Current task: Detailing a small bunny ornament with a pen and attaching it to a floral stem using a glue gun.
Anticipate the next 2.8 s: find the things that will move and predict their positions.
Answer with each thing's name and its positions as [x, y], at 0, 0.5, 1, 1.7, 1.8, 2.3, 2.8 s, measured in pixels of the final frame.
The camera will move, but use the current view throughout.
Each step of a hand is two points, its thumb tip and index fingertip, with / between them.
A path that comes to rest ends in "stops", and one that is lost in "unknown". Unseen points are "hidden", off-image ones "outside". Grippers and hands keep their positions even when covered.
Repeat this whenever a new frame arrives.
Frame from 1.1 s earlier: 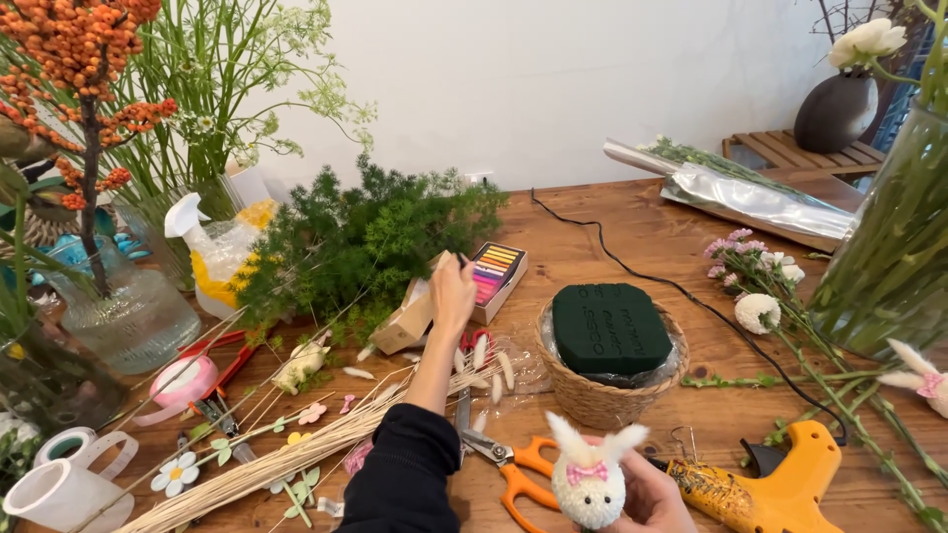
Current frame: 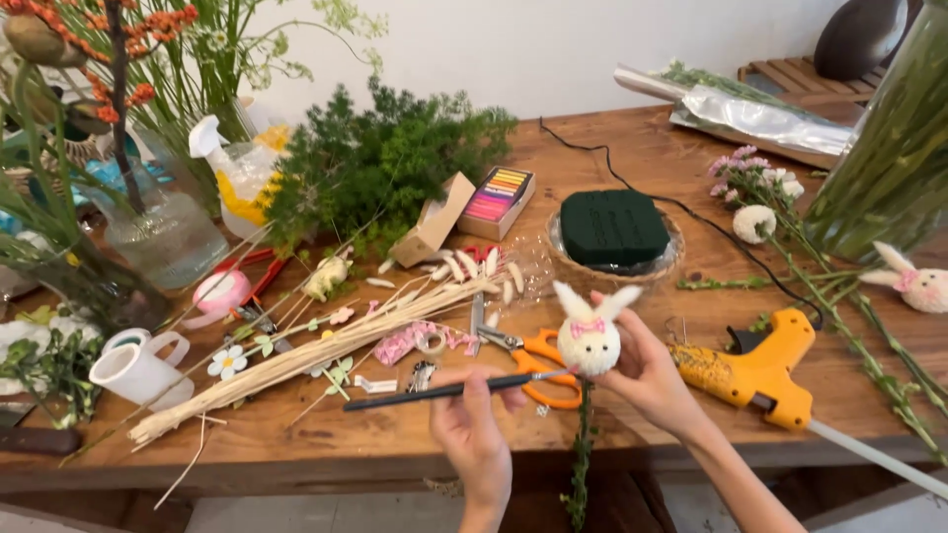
thin black paintbrush: [456, 389] [464, 391] [470, 403] [482, 410] [490, 414] [436, 328] [311, 246]
left hand: [474, 378]/[490, 380] [488, 378]/[501, 378] [507, 383]/[519, 385] [524, 389]/[531, 396] [526, 392]/[532, 397] [447, 315]/[468, 331] [292, 234]/[317, 238]
right hand: [585, 370]/[592, 296] [588, 368]/[589, 317] [587, 367]/[586, 313] [586, 368]/[583, 314] [586, 366]/[583, 314] [587, 370]/[593, 302] [656, 383]/[667, 340]

